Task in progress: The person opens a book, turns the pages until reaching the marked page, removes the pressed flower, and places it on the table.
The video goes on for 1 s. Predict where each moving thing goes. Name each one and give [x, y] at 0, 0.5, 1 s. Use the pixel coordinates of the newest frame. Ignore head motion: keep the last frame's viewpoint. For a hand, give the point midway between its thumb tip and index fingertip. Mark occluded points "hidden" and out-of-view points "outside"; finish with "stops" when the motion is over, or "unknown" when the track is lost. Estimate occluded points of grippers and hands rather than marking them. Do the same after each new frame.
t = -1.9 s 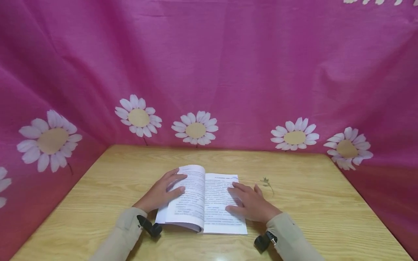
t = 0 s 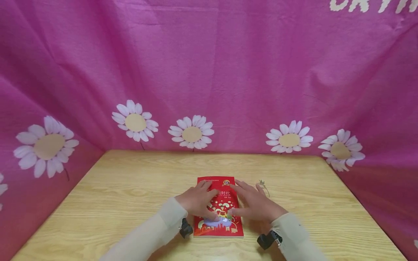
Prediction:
left hand: [221, 202] [214, 210] unknown
right hand: [231, 195] [226, 207] unknown

